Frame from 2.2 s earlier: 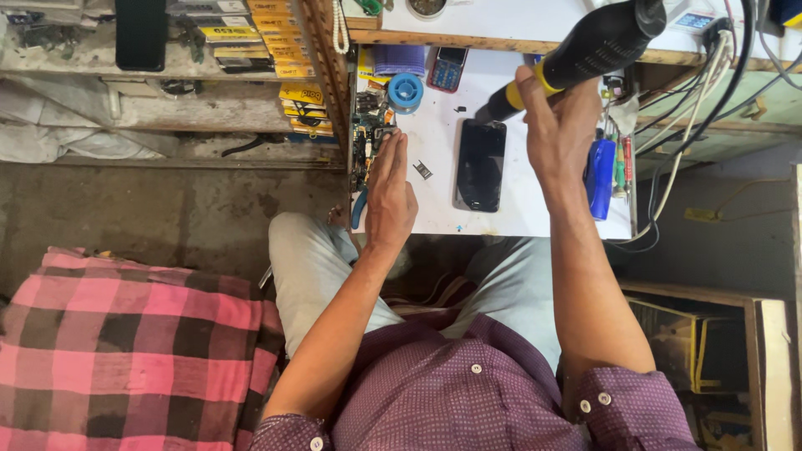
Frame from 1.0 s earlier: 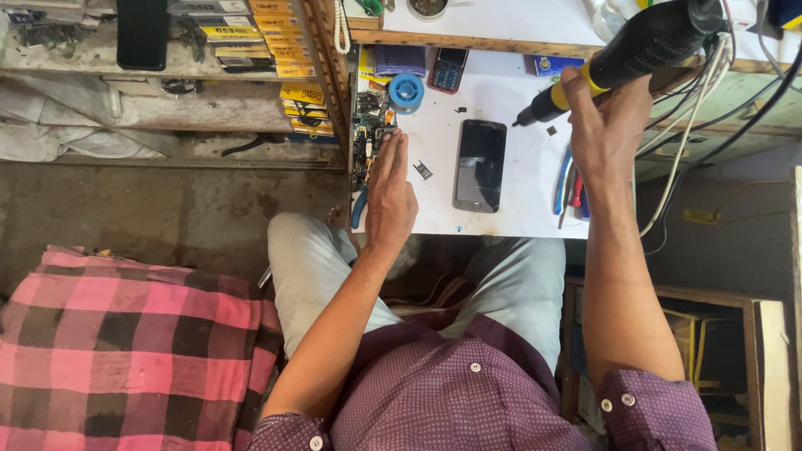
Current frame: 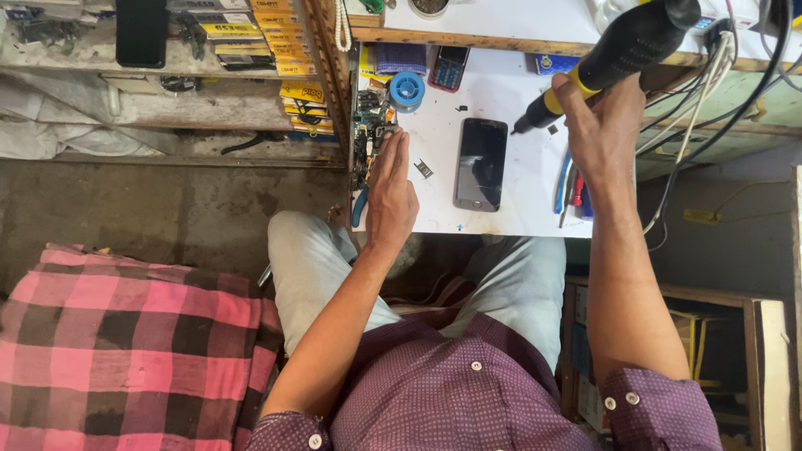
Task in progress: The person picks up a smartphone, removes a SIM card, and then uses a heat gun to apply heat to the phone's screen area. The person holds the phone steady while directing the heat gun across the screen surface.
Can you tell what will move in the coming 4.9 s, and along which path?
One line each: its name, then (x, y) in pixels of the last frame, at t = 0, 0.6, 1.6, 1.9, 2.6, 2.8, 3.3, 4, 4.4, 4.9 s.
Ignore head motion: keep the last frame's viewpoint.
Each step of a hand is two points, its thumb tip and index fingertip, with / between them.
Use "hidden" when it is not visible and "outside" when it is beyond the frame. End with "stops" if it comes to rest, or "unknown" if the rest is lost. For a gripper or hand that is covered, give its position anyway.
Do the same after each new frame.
black and yellow heat gun: (601, 65) (602, 67) (612, 78) (612, 86) (608, 99) (607, 100) (605, 109) (601, 125) (606, 132) (599, 136)
right hand: (560, 79)/(582, 75) (561, 79)/(585, 73) (567, 94)/(589, 82) (571, 101)/(589, 91) (564, 113)/(579, 104) (565, 113)/(584, 103) (563, 123)/(580, 113) (559, 143)/(571, 132) (565, 145)/(577, 137) (560, 152)/(572, 138)

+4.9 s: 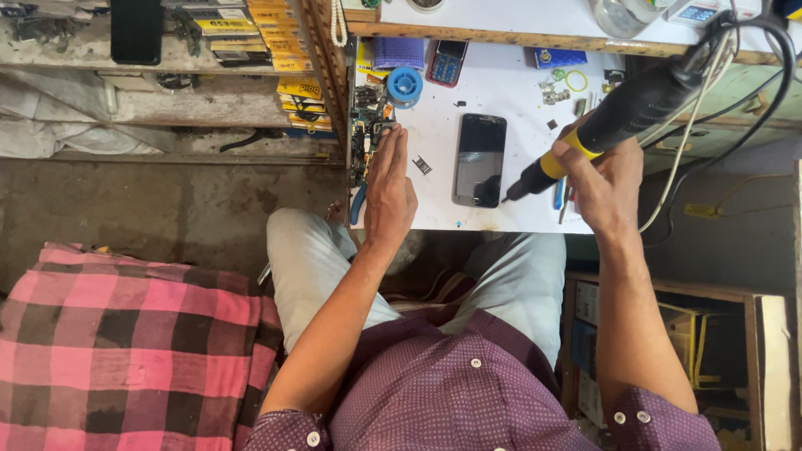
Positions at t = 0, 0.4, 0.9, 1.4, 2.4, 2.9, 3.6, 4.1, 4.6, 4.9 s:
black and yellow heat gun: (599, 132) (590, 134) (580, 135) (569, 133) (545, 127) (529, 129) (531, 128) (581, 141) (587, 139) (572, 134)
right hand: (560, 147)/(572, 133) (550, 151)/(560, 140) (542, 154)/(553, 141) (532, 152)/(542, 137) (504, 149)/(512, 137) (491, 150)/(501, 139) (492, 151)/(502, 138) (542, 164)/(551, 153) (545, 159)/(556, 149) (536, 155)/(545, 142)

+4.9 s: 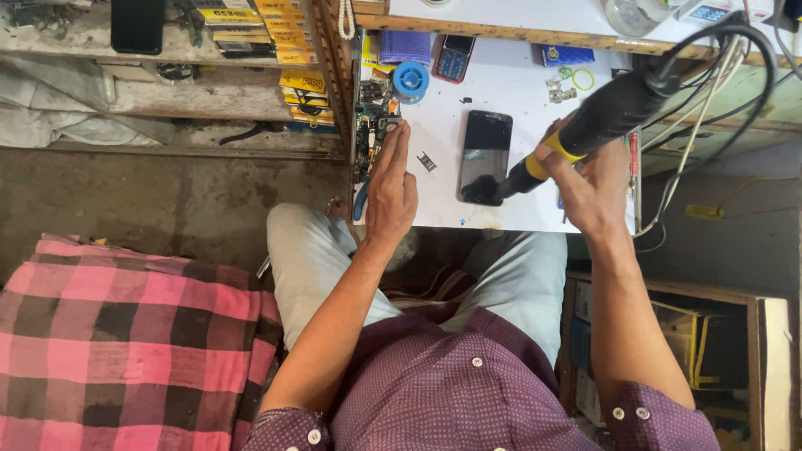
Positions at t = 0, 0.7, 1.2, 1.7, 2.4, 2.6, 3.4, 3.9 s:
black and yellow heat gun: (579, 133) (549, 122) (557, 100) (562, 84) (570, 64) (573, 56) (575, 44) (578, 46)
right hand: (542, 153)/(551, 140) (510, 143)/(521, 129) (519, 120)/(531, 109) (523, 104)/(540, 88) (534, 75)/(553, 64) (536, 66)/(557, 54) (537, 53)/(558, 42) (541, 57)/(560, 44)

